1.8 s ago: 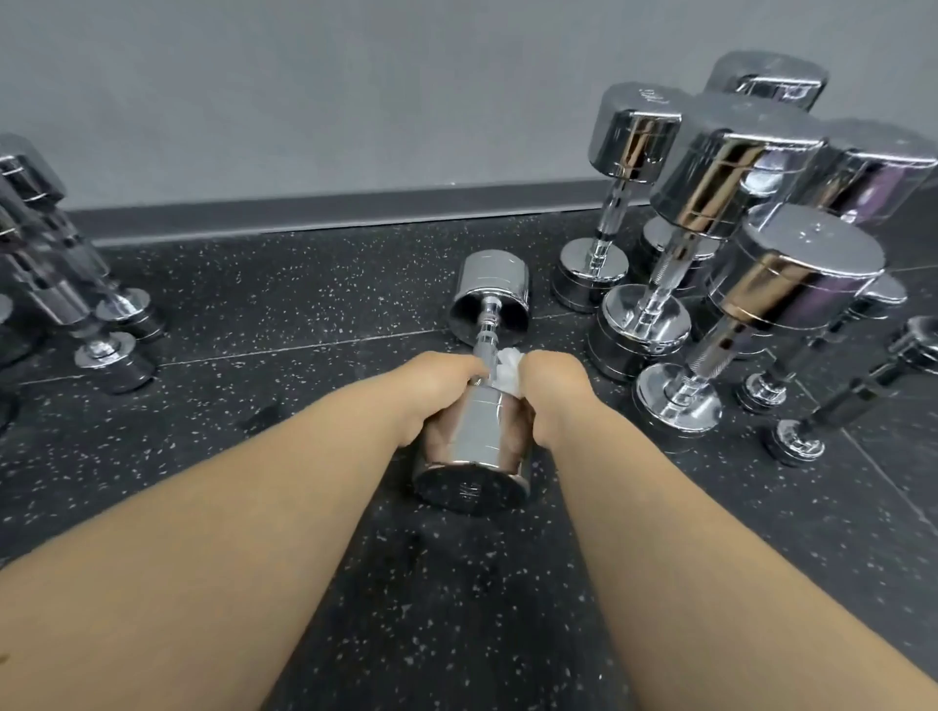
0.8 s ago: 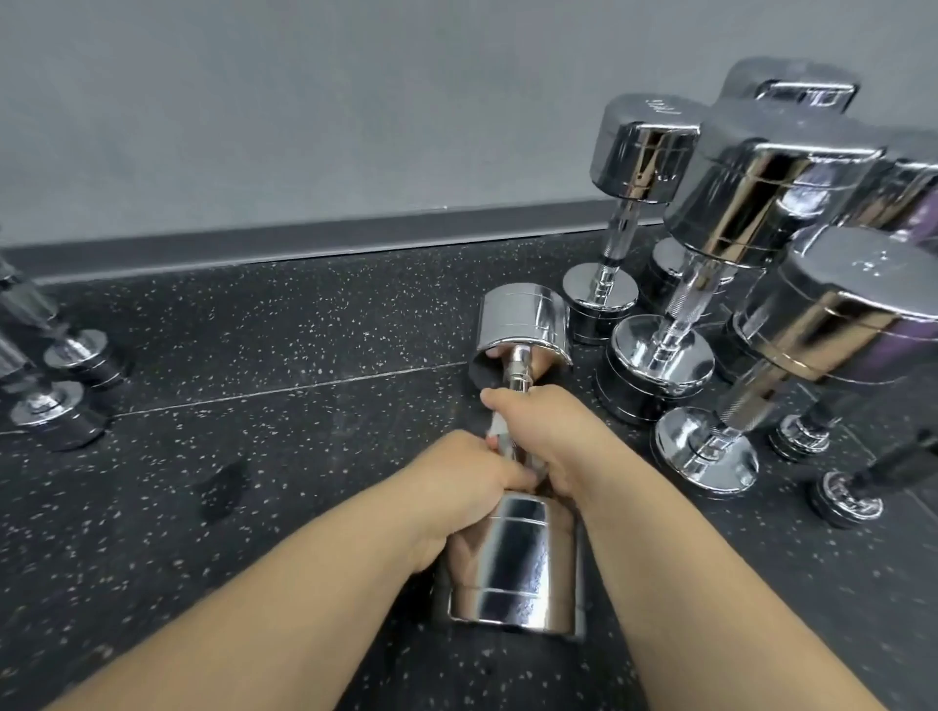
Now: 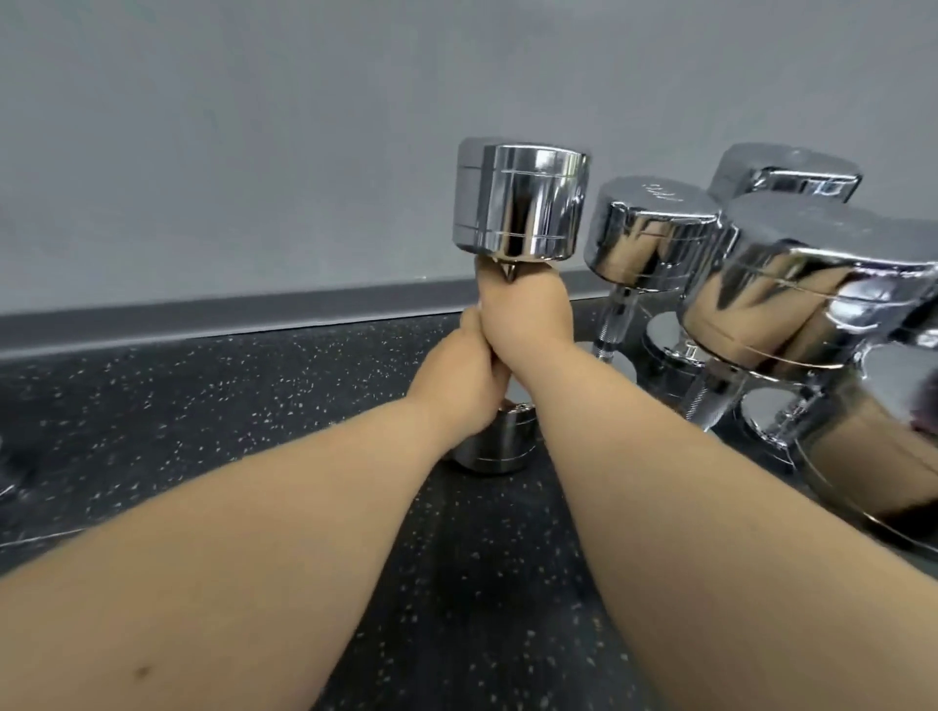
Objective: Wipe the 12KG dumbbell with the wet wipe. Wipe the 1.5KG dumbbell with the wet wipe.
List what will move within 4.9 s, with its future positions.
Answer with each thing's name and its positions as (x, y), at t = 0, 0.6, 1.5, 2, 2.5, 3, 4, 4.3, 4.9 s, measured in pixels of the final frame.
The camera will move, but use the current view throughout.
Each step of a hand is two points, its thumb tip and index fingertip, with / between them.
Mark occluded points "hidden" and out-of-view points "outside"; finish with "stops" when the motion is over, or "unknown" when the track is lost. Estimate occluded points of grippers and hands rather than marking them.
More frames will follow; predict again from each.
large chrome 12KG dumbbell: (507, 315) (514, 341) (507, 335) stops
left hand: (503, 347)/(493, 332) (498, 387)/(488, 377) outside outside outside unknown
right hand: (479, 251)/(480, 276) (470, 310)/(483, 336) outside outside (306, 649)/(240, 545) unknown

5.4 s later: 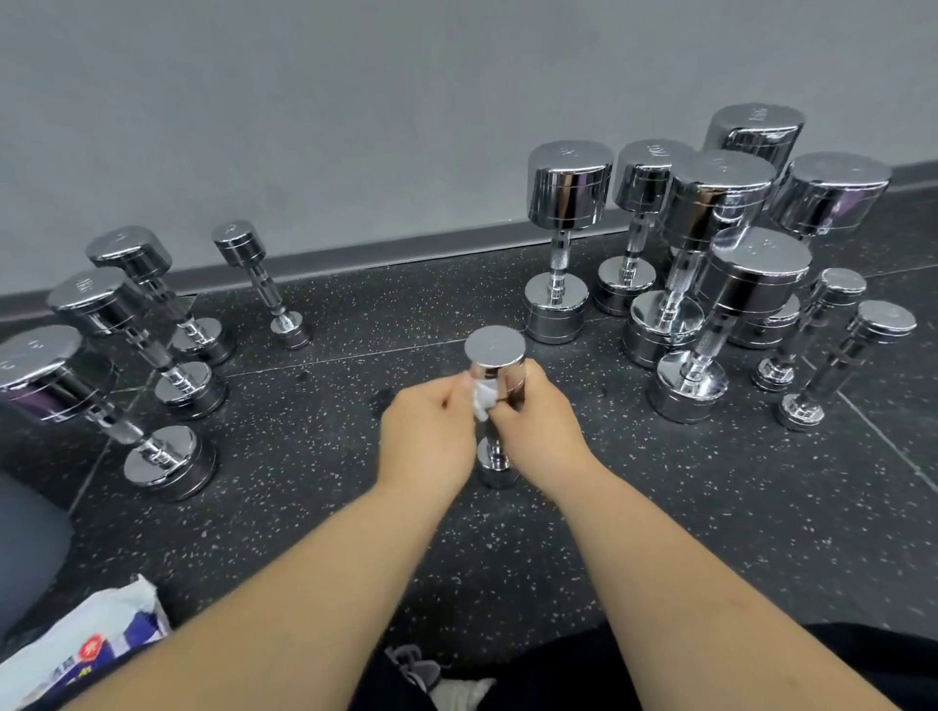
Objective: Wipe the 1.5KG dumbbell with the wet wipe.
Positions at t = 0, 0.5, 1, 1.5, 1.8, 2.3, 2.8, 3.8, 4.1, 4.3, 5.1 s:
small chrome 1.5KG dumbbell: (495, 409) (507, 393) (490, 417) (494, 411) (492, 414) (502, 404) (488, 418) (89, 550) stops
crumpled white wet wipe: (482, 396) (477, 353) (494, 356) (511, 359) (456, 351) (498, 388) (540, 364) (166, 268) outside outside hidden
white and blue wet wipe pack: (81, 645) (81, 645) (81, 645) (81, 645) (81, 645) (81, 645) (81, 645) (81, 645) (81, 645) (81, 645) (92, 700)
left hand: (459, 370)/(485, 406) (468, 368)/(472, 307) (504, 321)/(523, 330) (491, 398)/(525, 407) (440, 354)/(458, 310) (493, 370)/(486, 361) (526, 363)/(488, 311) (178, 283)/(188, 275) outside outside (15, 670)/(47, 637)
right hand: (491, 400)/(493, 389) (493, 401)/(501, 390) (486, 408)/(488, 391) (511, 404)/(498, 413) (475, 395)/(481, 394) (495, 397)/(488, 393) (517, 390)/(523, 356) (209, 294)/(195, 301) outside outside (61, 649)/(85, 629)

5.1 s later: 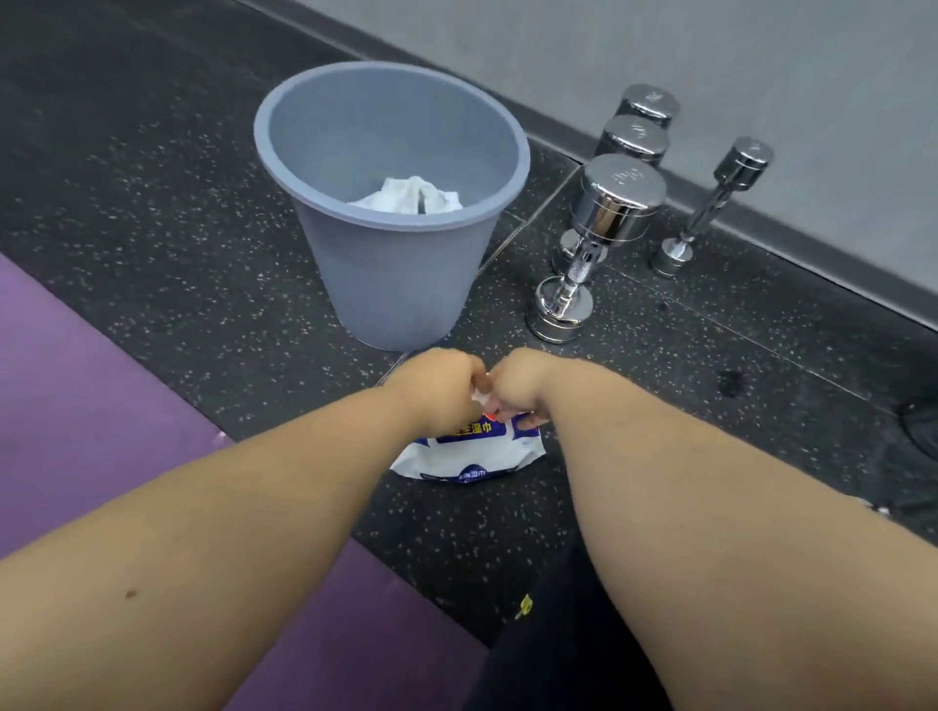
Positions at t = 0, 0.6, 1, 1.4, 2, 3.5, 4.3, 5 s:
unfolded white wet wipe: hidden hidden hidden hidden hidden (467, 397) (490, 373) (569, 382)
left hand: (474, 396)/(482, 385) (483, 400)/(446, 408) (472, 370)/(465, 384) (462, 410)/(474, 414) (465, 408)/(457, 415) (475, 420)/(448, 412) (471, 416)/(444, 408) (476, 410)/(457, 385)
right hand: (492, 402)/(487, 394) (526, 401)/(513, 413) (516, 416)/(509, 418) (522, 416)/(501, 422) (520, 419)/(508, 419) (476, 389)/(474, 389) (503, 314)/(500, 331) (558, 294)/(567, 320)

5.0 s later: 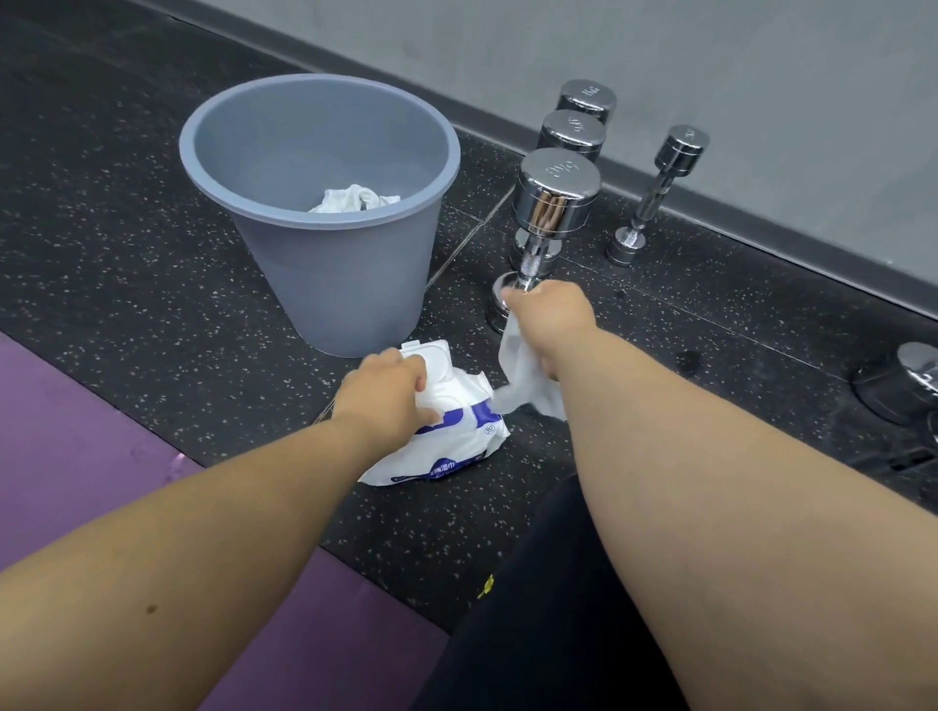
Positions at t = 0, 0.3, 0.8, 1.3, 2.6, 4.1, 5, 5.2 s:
white and blue wet wipe pack: (437, 425) (417, 430) (415, 431) (412, 429) (409, 429) (408, 442) (416, 441) (416, 446)
unfolded white wet wipe: (525, 374) (501, 460) (503, 458) (487, 445) (486, 429) (482, 451) (497, 443) (517, 385)
left hand: (439, 410)/(417, 386) (431, 419)/(419, 414) (433, 462)/(433, 417) (408, 447)/(412, 418) (411, 365)/(423, 380) (409, 416)/(401, 407) (411, 452)/(404, 435) (437, 409)/(443, 416)
right hand: (507, 288)/(517, 312) (448, 427)/(423, 427) (451, 429)/(425, 427) (432, 413)/(433, 422) (445, 383)/(427, 384) (428, 430)/(438, 439) (446, 421)/(455, 422) (481, 327)/(499, 344)

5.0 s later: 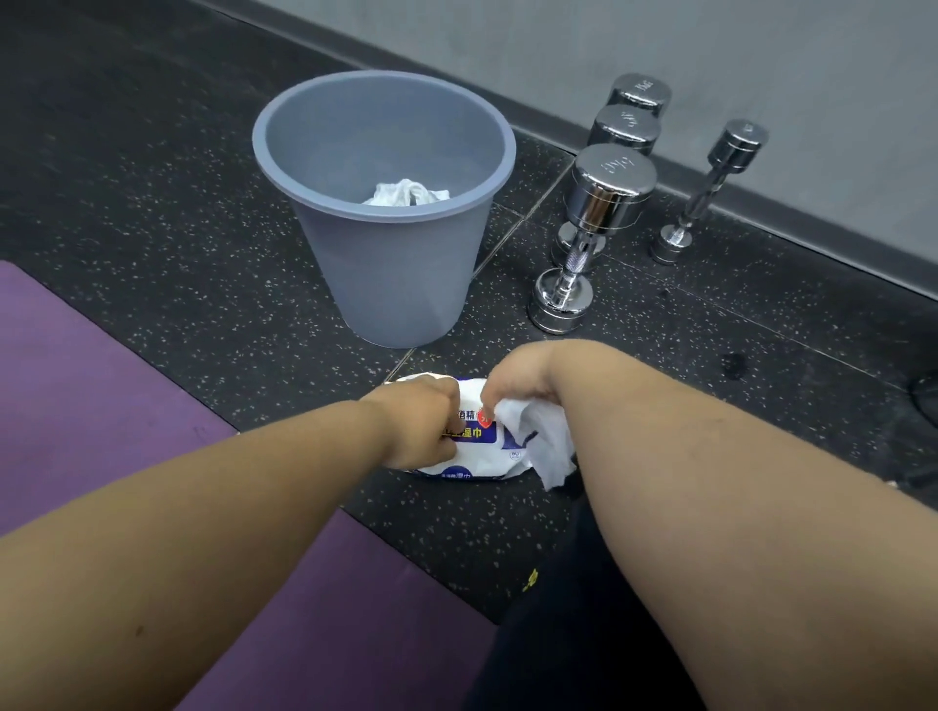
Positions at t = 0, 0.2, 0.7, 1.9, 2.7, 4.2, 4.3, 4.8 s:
small chrome 1.5KG dumbbell: hidden hidden outside (937, 488) (926, 471) hidden hidden outside
white and blue wet wipe pack: (462, 431) (460, 434) hidden (476, 389) stops
unfolded white wet wipe: (541, 437) (563, 381) outside outside outside outside outside outside
left hand: (455, 442)/(447, 425) (482, 401)/(487, 409) outside outside outside outside outside outside
right hand: (491, 413)/(500, 414) (530, 322)/(548, 339) outside outside (913, 466)/(914, 441) (898, 487)/(913, 502) (893, 479)/(913, 498) (926, 448)/outside

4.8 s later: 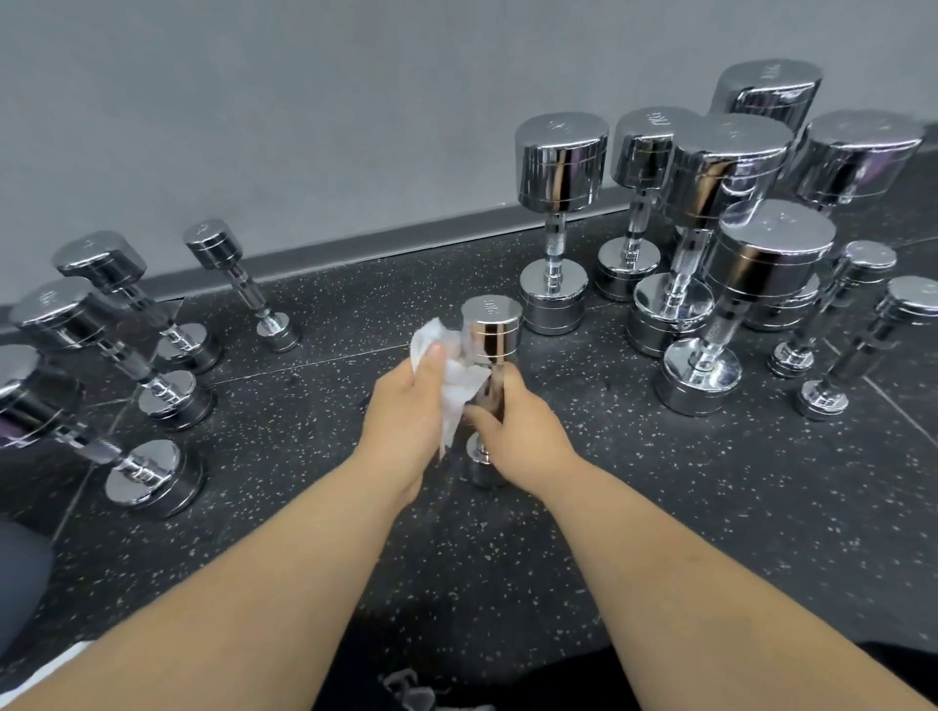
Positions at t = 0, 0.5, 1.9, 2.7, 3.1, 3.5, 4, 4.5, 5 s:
small chrome 1.5KG dumbbell: (490, 388) (494, 360) (465, 430) (465, 430) (465, 430) (474, 413) (466, 415) (496, 417) (500, 415)
unfolded white wet wipe: (448, 375) (479, 339) (413, 394) (479, 471) (481, 464) (487, 452) (507, 432) (501, 501) (485, 489)
left hand: (434, 339)/(466, 358) (507, 352)/(460, 281) (422, 384)/(413, 445) (459, 444)/(466, 445) (450, 430)/(444, 433) (474, 422)/(491, 399) (503, 403)/(501, 423) (520, 422)/(513, 420) (522, 452)/(524, 397)
right hand: (468, 402)/(482, 386) (470, 413)/(476, 384) (529, 411)/(520, 419) (490, 432)/(484, 439) (542, 427)/(526, 432) (482, 450)/(466, 396) (529, 372)/(534, 333) (460, 399)/(476, 359) (488, 372)/(506, 347)

